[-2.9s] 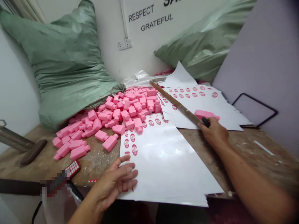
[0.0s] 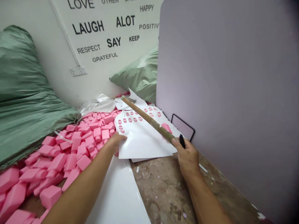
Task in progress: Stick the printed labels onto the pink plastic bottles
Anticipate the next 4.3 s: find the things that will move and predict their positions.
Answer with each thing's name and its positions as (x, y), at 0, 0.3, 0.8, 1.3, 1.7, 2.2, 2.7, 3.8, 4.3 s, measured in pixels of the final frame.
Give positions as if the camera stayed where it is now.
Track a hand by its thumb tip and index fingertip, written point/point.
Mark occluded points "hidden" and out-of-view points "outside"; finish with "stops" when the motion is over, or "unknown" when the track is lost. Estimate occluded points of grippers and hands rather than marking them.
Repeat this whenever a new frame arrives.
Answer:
black craft knife: (182, 141) (173, 145) (177, 139) outside outside outside outside hidden hidden
long wooden slat: (149, 119) (145, 128) (144, 131) stops
left hand: (127, 130)/(127, 131) (131, 129)/(129, 128) outside/(59, 216) outside outside outside outside outside outside
right hand: (173, 139)/(172, 139) (166, 142)/(168, 142) (166, 137)/(170, 136) outside outside outside outside outside outside

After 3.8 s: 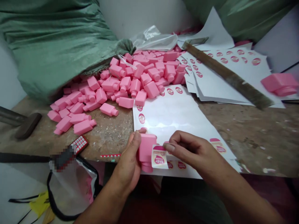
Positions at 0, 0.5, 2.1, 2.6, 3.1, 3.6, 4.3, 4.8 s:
pink plastic bottle: (84, 127) (84, 127) (98, 121) (146, 152) (133, 131) stops
pink printed label: (159, 158) (154, 153) hidden hidden hidden hidden hidden hidden
left hand: (139, 130)/(145, 131) (140, 133)/(148, 133) (99, 124)/(92, 113) (150, 141)/(145, 129) (136, 124)/(135, 119) (138, 125)/(136, 120) stops

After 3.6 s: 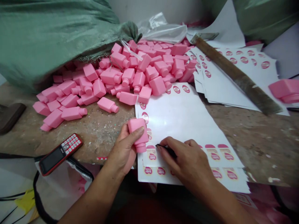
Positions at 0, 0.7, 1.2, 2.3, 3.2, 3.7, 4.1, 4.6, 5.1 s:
black craft knife: (167, 150) (167, 150) (166, 150) hidden (175, 155) (181, 144) (181, 141) (156, 141) (163, 132)
pink plastic bottle: (138, 134) (138, 135) (137, 135) (160, 166) (157, 176) hidden hidden hidden hidden
pink plastic bottle: (107, 105) (107, 105) (107, 105) (107, 105) (107, 105) (107, 105) (114, 105) (143, 137) (139, 111)
pink printed label: (152, 154) (152, 154) (152, 154) (161, 164) (157, 165) hidden hidden hidden hidden
left hand: (144, 127)/(139, 120) (143, 127)/(139, 122) (142, 128)/(139, 121) (137, 134)/(153, 133) (175, 180)/(156, 142) (80, 163)/(85, 142) (112, 110)/(118, 100) (142, 128)/(137, 121) (141, 104)/(139, 101)
right hand: (162, 145)/(162, 149) (161, 144)/(161, 148) (159, 146)/(163, 149) (167, 149)/(179, 158) (162, 150)/(166, 142) (167, 144)/(169, 138) (180, 140)/(179, 142) (158, 140)/(156, 145) (159, 129)/(157, 131)

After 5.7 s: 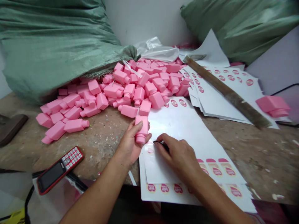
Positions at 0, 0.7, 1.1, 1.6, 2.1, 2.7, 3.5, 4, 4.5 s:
black craft knife: (163, 145) (160, 145) hidden hidden hidden (180, 163) (201, 167) (213, 169) (201, 169)
pink plastic bottle: (141, 129) (137, 128) (144, 136) (161, 172) (164, 175) (162, 180) hidden hidden hidden
pink plastic bottle: (76, 126) (76, 126) (76, 126) (76, 126) (76, 126) (76, 126) (78, 126) (105, 129) (161, 155)
pink printed label: (150, 149) (149, 149) (170, 163) (166, 173) (167, 173) (165, 176) hidden hidden hidden
left hand: (143, 123)/(142, 120) (136, 122)/(142, 120) (148, 133)/(140, 120) (142, 146)/(153, 143) (159, 160)/(155, 147) (180, 191)/(156, 154) (70, 137)/(76, 125) (110, 138)/(95, 122) (169, 153)/(163, 141)
right hand: (158, 142)/(158, 145) (154, 141)/(161, 146) (175, 149)/(187, 161) (170, 158)/(182, 168) (171, 157)/(183, 169) (167, 160)/(177, 159) unknown

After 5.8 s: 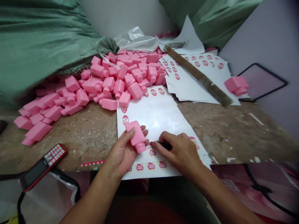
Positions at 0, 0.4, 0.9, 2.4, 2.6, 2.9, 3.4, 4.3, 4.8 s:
black craft knife: (164, 145) hidden hidden (193, 142) (184, 145) (178, 148) (175, 147) (185, 144) hidden
pink plastic bottle: (136, 136) (144, 145) (150, 154) hidden hidden hidden hidden hidden hidden
pink plastic bottle: (37, 133) (37, 133) (37, 133) hidden hidden (143, 139) (143, 139) (141, 138) (151, 149)
pink printed label: (152, 150) (158, 153) (151, 151) hidden hidden hidden hidden hidden hidden
left hand: (135, 129)/(137, 124) (136, 129)/(142, 126) (138, 133)/(148, 131) unknown
right hand: (156, 142)/(164, 147) (162, 138)/(173, 148) (156, 139)/(167, 147) (184, 139)/(182, 141) (177, 144)/(175, 145) (172, 143)/(170, 145) (170, 142)/(169, 145) (167, 140)/(177, 148) (164, 137)/(174, 147)

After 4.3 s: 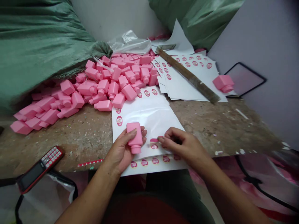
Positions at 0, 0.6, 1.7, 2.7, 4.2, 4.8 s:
black craft knife: (174, 139) hidden (159, 140) (185, 132) (171, 143) (172, 143)
pink plastic bottle: (135, 137) (143, 148) (55, 219) hidden hidden hidden
pink plastic bottle: hidden hidden hidden (73, 115) (144, 136) (141, 134)
pink printed label: (154, 144) (147, 146) (79, 208) hidden hidden hidden
left hand: (137, 130)/(137, 125) (125, 125)/(141, 126) (77, 220)/(89, 176) (83, 116)/(71, 105) (150, 131)/(148, 125) (145, 129)/(144, 123)
right hand: (158, 137)/(167, 144) (152, 134)/(162, 143) (145, 141)/(152, 135) (186, 128)/(188, 136) (167, 139)/(167, 143) (166, 139)/(167, 143)

